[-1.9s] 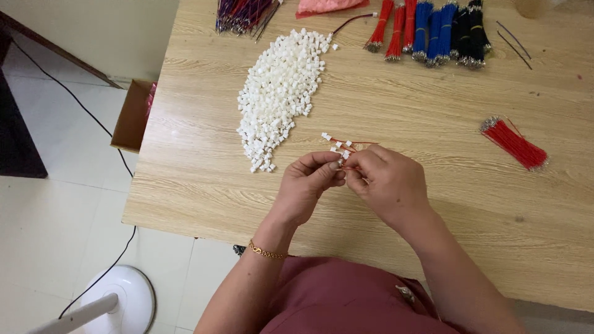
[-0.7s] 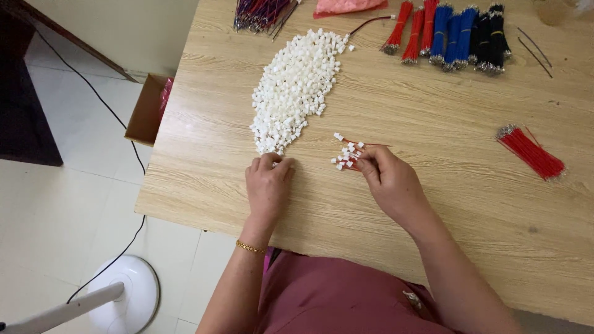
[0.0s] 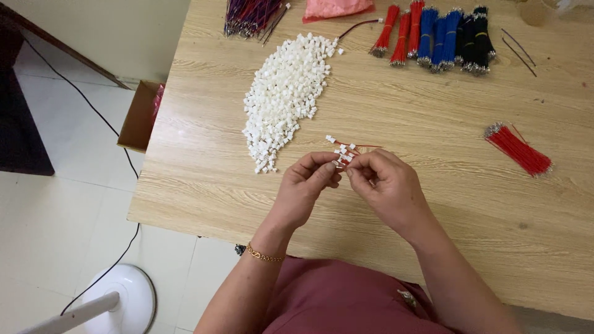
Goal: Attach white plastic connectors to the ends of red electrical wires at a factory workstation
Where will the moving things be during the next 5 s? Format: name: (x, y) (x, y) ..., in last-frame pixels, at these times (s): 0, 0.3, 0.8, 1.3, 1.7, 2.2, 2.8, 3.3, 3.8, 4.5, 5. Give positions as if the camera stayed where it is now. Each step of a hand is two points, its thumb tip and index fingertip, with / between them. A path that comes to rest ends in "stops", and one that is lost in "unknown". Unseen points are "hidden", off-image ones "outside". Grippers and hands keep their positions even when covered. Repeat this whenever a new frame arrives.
bunch of red wires with white connectors: (348, 152) (348, 152) (348, 152) (348, 152) (348, 152) (348, 152) (348, 152) (348, 152) (348, 152) (348, 152) (370, 164)
small bunch of red wires with metal tips: hidden hidden hidden hidden hidden hidden hidden hidden hidden (488, 113) (518, 107)
left hand: (332, 165)/(336, 157) (330, 165)/(339, 156) (330, 166)/(338, 156) (331, 168)/(339, 158) (332, 168)/(339, 158) (333, 169)/(341, 159) (340, 170)/(345, 163) (329, 160)/(332, 149) (319, 173)/(323, 164) (317, 176)/(324, 168) (350, 177)/(362, 160)
right hand: (349, 173)/(349, 168) (351, 170)/(351, 166) (351, 170)/(351, 169) (351, 171)/(353, 172) (353, 172)/(355, 174) (353, 173)/(355, 173) (348, 173)/(351, 176) (437, 139)/(440, 130) (494, 136)/(510, 128) (487, 117)/(487, 115) (518, 112)/(514, 107)

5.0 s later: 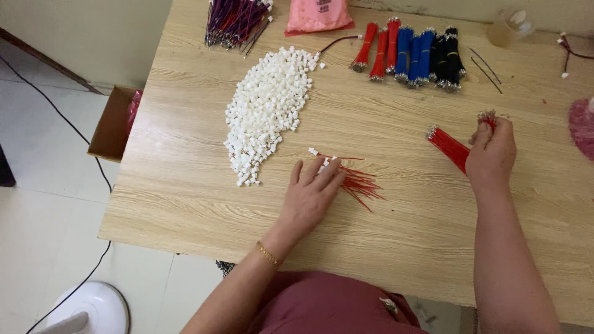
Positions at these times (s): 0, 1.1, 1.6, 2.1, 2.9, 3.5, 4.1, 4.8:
bunch of red wires with white connectors: (353, 180) (340, 144) stops
small bunch of red wires with metal tips: (486, 122) (359, 168) (348, 185) (345, 188) (345, 186) (345, 191) stops
white plastic connector: hidden hidden hidden hidden hidden (317, 191) (319, 192) (331, 187)
left hand: (332, 189)/(344, 172) (348, 171)/(348, 168) (326, 185)/(330, 179) (324, 190)/(326, 186) (263, 186)/(262, 185) (311, 185)/(318, 181) (311, 185)/(319, 183) (323, 187)/(328, 183)
right hand: (487, 126)/(483, 122) (359, 173)/(353, 172) (336, 184)/(337, 188) (334, 192)/(339, 195) (333, 192)/(338, 193) (330, 194)/(332, 197) (329, 197)/(333, 201) (334, 190)/(336, 195)

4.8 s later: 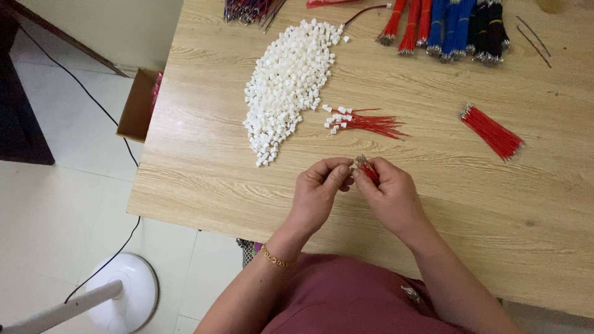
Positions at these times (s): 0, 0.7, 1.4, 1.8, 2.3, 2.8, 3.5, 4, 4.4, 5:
small bunch of red wires with metal tips: (368, 171) (376, 160) (389, 150) (433, 141) (407, 152) (374, 161) (372, 167) (370, 168) (370, 169) (363, 167)
white plastic connector: (352, 167) (348, 165) hidden hidden hidden (335, 138) stops
left hand: (344, 167)/(349, 163) (343, 164)/(347, 157) (349, 150)/(354, 145) (347, 136)/(346, 123) (360, 131)/(366, 118) (265, 170)/(249, 157) (339, 171)/(339, 157) (335, 166)/(340, 158) (337, 169)/(341, 160) (342, 166)/(343, 159)
right hand: (356, 170)/(357, 175) (361, 162)/(365, 173) (374, 151)/(376, 153) (423, 140)/(425, 134) (394, 152)/(393, 160) (361, 160)/(362, 164) (356, 170)/(359, 163) (355, 170)/(356, 171) (356, 173)/(361, 175) (352, 168)/(355, 170)

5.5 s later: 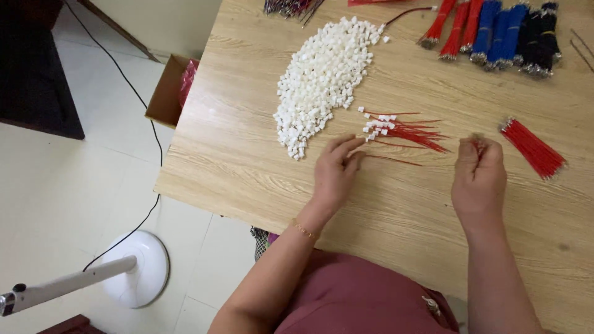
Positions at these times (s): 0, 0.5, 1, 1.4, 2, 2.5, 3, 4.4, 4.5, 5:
small bunch of red wires with metal tips: (478, 147) (398, 171) (399, 173) (401, 177) (407, 179) (400, 182) (391, 180) (407, 172) (406, 173) (405, 180)
white plastic connector: hidden hidden hidden hidden (374, 171) (374, 174) (376, 176) (382, 161) stops
left hand: (363, 154)/(364, 141) (300, 158)/(299, 156) (328, 170)/(331, 163) (375, 176)/(378, 171) (367, 167)/(373, 164) (368, 169)/(375, 168) (371, 172)/(375, 171) (328, 159)/(330, 155) (342, 159)/(347, 154) (367, 164)/(375, 161)
right hand: (468, 144)/(470, 140) (383, 173)/(385, 176) (386, 173)/(387, 175) (387, 173)/(388, 171) (388, 179)/(389, 176) (385, 181)/(392, 179) (382, 180)/(386, 178) (390, 174)/(390, 171) (390, 174)/(388, 170) (385, 177)/(391, 174)

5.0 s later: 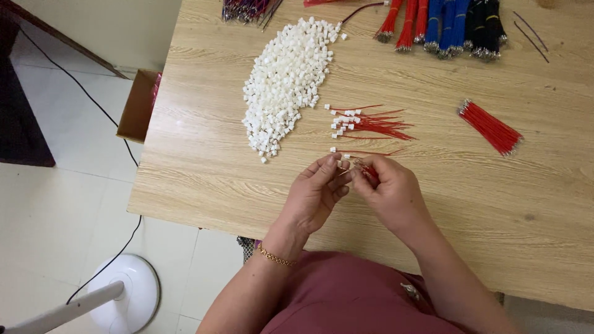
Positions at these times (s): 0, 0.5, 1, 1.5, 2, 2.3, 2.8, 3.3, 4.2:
small bunch of red wires with metal tips: (368, 172) (367, 173) (362, 175) (377, 162) (392, 146) (369, 160) (369, 166) stops
white plastic connector: (339, 163) (341, 165) (343, 170) (335, 163) (327, 156) (327, 156) hidden hidden hidden
left hand: (331, 160)/(340, 157) (333, 161)/(339, 160) (335, 163)/(340, 159) (341, 159)/(340, 157) (270, 160)/(255, 154) (268, 158)/(263, 157) (343, 170)/(344, 164) (332, 159)/(342, 154) (336, 162)/(343, 159)
right hand: (349, 171)/(354, 168) (351, 171)/(358, 167) (353, 175)/(360, 168) (372, 159)/(372, 156) (380, 149)/(377, 152) (357, 165)/(363, 175) (353, 167)/(356, 162) (356, 170)/(358, 165) (356, 170)/(364, 169)

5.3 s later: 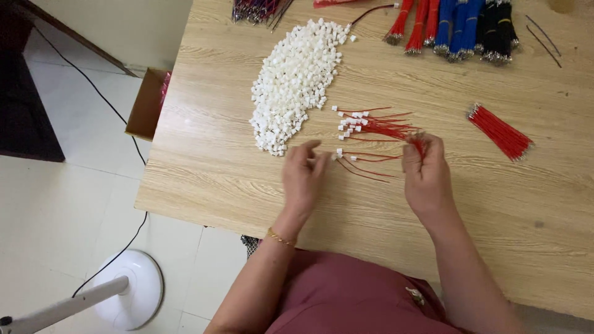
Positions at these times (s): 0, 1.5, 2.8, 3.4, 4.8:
small bunch of red wires with metal tips: (418, 146) (377, 166) (377, 166) (377, 168) (423, 141)
left hand: (331, 156)/(321, 145) (350, 172)/(352, 164) (345, 170)/(351, 156) (342, 166)/(348, 160) (337, 158)/(335, 144)
right hand: (410, 144)/(410, 146) (364, 169)/(362, 164) (360, 169)/(361, 166) (363, 169)/(360, 165) (411, 140)/(406, 147)

